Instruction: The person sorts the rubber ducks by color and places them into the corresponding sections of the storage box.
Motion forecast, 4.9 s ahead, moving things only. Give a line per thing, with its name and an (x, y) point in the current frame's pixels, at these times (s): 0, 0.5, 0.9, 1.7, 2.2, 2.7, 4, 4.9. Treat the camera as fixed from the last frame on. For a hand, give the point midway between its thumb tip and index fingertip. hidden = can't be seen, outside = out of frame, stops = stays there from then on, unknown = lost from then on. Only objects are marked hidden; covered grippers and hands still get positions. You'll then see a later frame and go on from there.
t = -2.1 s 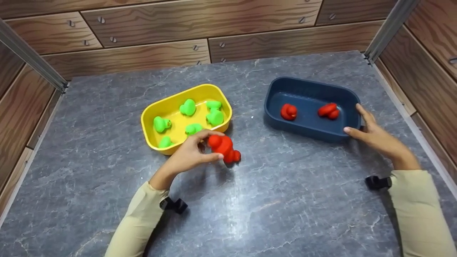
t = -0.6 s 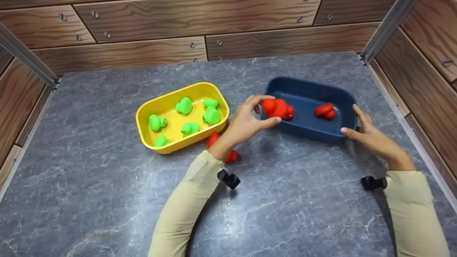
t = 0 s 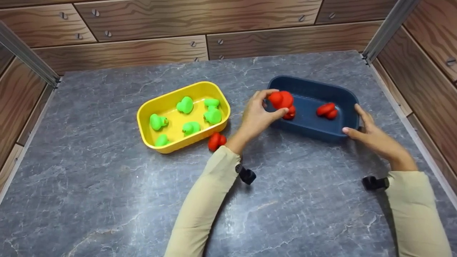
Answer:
red rubber duck: (281, 100) (281, 100) (272, 104) stops
red rubber duck: (231, 155) (231, 155) (231, 155) (231, 155) (231, 155) (228, 153) (230, 153) (255, 144)
left hand: (288, 105) (287, 105) (285, 103) (263, 126) (246, 145) (238, 151) (236, 155) (259, 147)

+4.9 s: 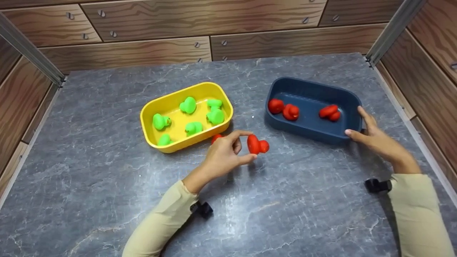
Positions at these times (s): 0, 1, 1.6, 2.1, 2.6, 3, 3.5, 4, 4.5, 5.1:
red rubber duck: (257, 145) (293, 114) (307, 106) (315, 102) (314, 104) (303, 121) stops
left hand: (261, 148) (296, 121) (309, 111) (317, 106) (317, 107) (316, 106) (297, 115) (254, 125) (235, 138) (231, 143)

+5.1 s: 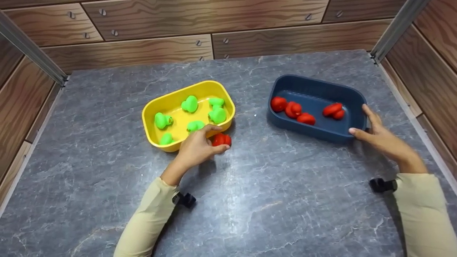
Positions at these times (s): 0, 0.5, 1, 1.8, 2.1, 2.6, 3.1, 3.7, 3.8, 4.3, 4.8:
red rubber duck: (222, 141) (222, 141) (222, 143) (227, 143) (237, 140) (263, 125) (293, 116) (311, 113) (312, 112) (315, 107) (329, 107)
left hand: (233, 142) (234, 144) (231, 146) (235, 146) (245, 144) (270, 129) (299, 121) (316, 117) (318, 116) (321, 112) (333, 112)

